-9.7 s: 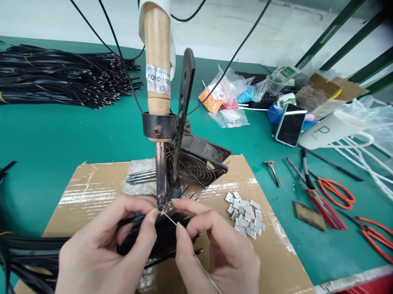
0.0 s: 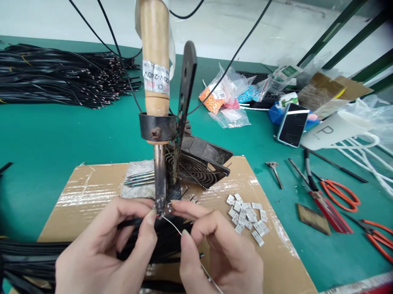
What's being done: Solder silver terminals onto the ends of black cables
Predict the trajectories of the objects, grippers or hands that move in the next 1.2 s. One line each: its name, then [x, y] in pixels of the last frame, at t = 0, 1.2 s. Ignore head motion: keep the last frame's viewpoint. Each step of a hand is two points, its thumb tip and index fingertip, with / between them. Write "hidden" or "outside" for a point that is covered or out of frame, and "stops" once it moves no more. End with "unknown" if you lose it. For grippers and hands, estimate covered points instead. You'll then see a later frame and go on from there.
thin silver solder wire: [178, 231] [198, 265]
left hand: [163, 209]/[152, 216] [148, 220]/[144, 223]

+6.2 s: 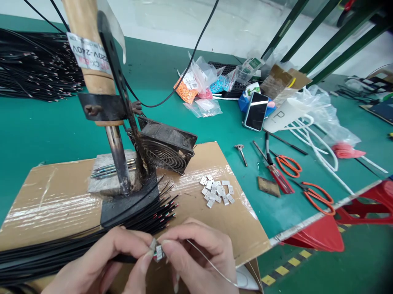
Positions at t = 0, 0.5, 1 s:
thin silver solder wire: [206, 258] [182, 225] [146, 223]
silver terminal: [159, 252] [148, 228] [139, 207]
right hand: [160, 245]/[158, 244] [191, 222]/[179, 222] [155, 226]/[155, 239]

